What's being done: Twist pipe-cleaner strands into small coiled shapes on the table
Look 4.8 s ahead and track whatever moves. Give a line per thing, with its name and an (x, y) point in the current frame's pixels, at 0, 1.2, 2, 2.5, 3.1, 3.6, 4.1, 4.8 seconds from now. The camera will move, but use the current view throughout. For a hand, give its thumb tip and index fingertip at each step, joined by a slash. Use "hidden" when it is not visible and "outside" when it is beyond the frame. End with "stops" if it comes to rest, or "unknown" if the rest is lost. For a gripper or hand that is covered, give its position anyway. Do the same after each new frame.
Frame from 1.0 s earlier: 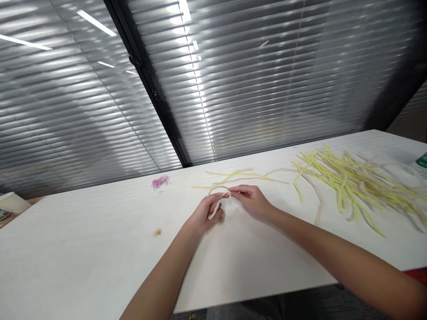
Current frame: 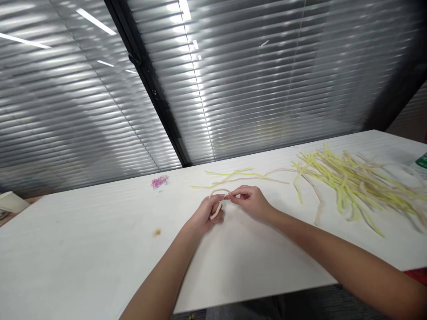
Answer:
beige pipe cleaner: (225, 192) (225, 187) (225, 189) (226, 188) (225, 182) (225, 191) (223, 190) (221, 189)
left hand: (225, 196)/(230, 199) (220, 200)/(215, 185) (215, 194)/(214, 194) (215, 195)/(213, 202) (220, 190)/(220, 196) (229, 195)/(231, 200) (229, 196)/(230, 200) (227, 194)/(228, 198)
right hand: (230, 198)/(228, 196) (242, 186)/(233, 185) (246, 184)/(235, 185) (246, 184)/(235, 184) (235, 190)/(231, 186) (230, 198)/(228, 200) stops

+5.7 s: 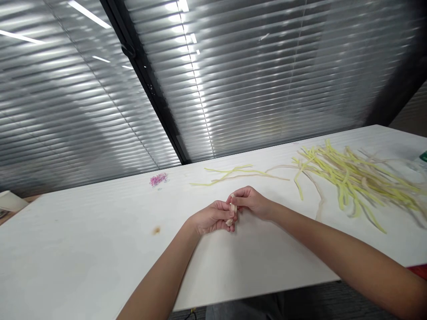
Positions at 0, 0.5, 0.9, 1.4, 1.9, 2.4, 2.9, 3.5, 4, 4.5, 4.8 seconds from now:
beige pipe cleaner: (232, 211) (233, 203) (235, 199) (223, 201) stops
beige pipe cleaner: (256, 174) (256, 174) (256, 174) (256, 174) (243, 177) (243, 172) (242, 182) (233, 182) (231, 193) (226, 191) (222, 189)
left hand: (236, 214)/(234, 219) (236, 206)/(238, 213) (236, 205)/(239, 211) (224, 191)/(226, 191) (215, 189)/(214, 181) (219, 189)/(217, 182) (219, 187)/(220, 182) (211, 181)/(215, 179) (220, 186)/(223, 194) (223, 189)/(225, 190) (217, 184)/(218, 187)
right hand: (230, 201)/(229, 207) (230, 193)/(231, 200) (233, 187)/(231, 194) (248, 179)/(247, 177) (247, 175)/(248, 179) (244, 175)/(243, 176) (240, 183)/(237, 181) (241, 176)/(238, 180) (236, 186)/(231, 177) (232, 194)/(227, 188) (229, 199)/(227, 184)

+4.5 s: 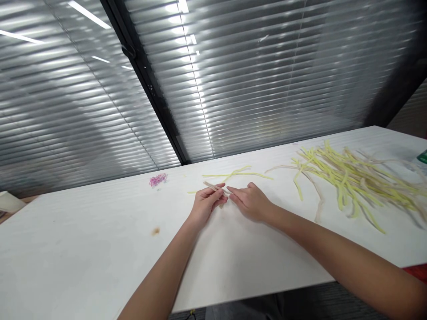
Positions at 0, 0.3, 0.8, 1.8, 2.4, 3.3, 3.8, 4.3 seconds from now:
beige pipe cleaner: (225, 191) (222, 189) (216, 187) (231, 211) (227, 195) (222, 190) stops
left hand: (223, 190)/(225, 191) (217, 185)/(218, 187) (210, 182)/(210, 183) (225, 191)/(228, 196) (228, 194)/(232, 193) (229, 192)/(230, 198) (224, 190)/(227, 194) (226, 191)/(228, 196)
right hand: (232, 195)/(227, 189) (229, 200)/(226, 184) (231, 195)/(227, 187) (230, 208)/(224, 205) (230, 205)/(233, 202) (229, 202)/(231, 203) (229, 198)/(226, 203) (229, 200)/(232, 208)

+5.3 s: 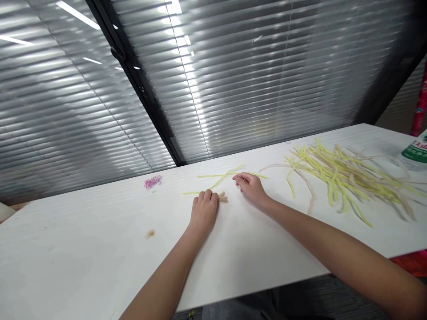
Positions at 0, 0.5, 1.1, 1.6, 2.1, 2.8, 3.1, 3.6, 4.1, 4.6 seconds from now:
beige pipe cleaner: (223, 199) (139, 213) (45, 231) stops
beige pipe cleaner: (222, 195) (141, 209) (26, 222) (26, 222) (26, 222) (26, 222) (26, 222) (26, 222) hidden hidden
yellow pipe cleaner: (219, 181) (219, 181) (219, 181) (218, 183) (249, 205) (236, 173) stops
left hand: (216, 201)/(216, 200) (120, 225)/(136, 213) (117, 206)/(96, 195) (200, 190)/(200, 193) (214, 195)/(216, 195) stops
right hand: (236, 177)/(234, 181) (234, 180)/(233, 184) (234, 182)/(233, 186) (236, 178)/(235, 182) (240, 172)/(238, 173) (237, 175)/(233, 172) (237, 176)/(234, 178) (236, 182)/(234, 178) (235, 179)/(238, 179) (237, 174)/(241, 177)

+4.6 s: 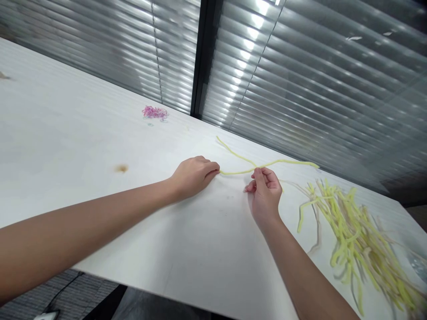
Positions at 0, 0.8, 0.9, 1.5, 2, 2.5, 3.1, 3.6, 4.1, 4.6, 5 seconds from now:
yellow pipe cleaner: (264, 166) (256, 172) (254, 171) (240, 186) (224, 175) (220, 172) (219, 168) (219, 169) (226, 175) (229, 183) (229, 191)
left hand: (216, 171)/(217, 174) (223, 165)/(220, 166) (224, 167)/(218, 167) (224, 166)/(222, 164) (222, 162)/(219, 157) (219, 160)/(215, 160) (218, 158)/(214, 159) (220, 160)/(217, 157) (222, 164)/(221, 161) (228, 191)/(231, 195) (226, 196)/(222, 205)

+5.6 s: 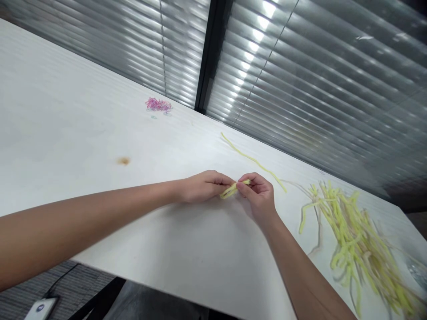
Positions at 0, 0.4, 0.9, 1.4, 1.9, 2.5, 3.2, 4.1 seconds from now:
yellow pipe cleaner: (234, 188) (237, 184) (235, 185) (236, 185) (238, 181) (224, 183) stops
yellow pipe cleaner: (254, 161) (254, 161) (254, 161) (254, 161) (254, 161) (254, 161) (244, 166) (234, 176)
left hand: (232, 190)/(232, 201) (236, 186)/(227, 198) (233, 197)/(228, 202) (229, 192)/(227, 200) (232, 186)/(237, 191) (226, 174)/(232, 171) (227, 172)/(230, 161) (224, 159)/(225, 164)
right hand: (238, 184)/(240, 183) (242, 181)/(244, 181) (240, 183)/(242, 183) (239, 184)/(241, 183) (242, 181)/(243, 179) (245, 174)/(257, 159) (252, 172)/(250, 171) (240, 184)/(243, 183)

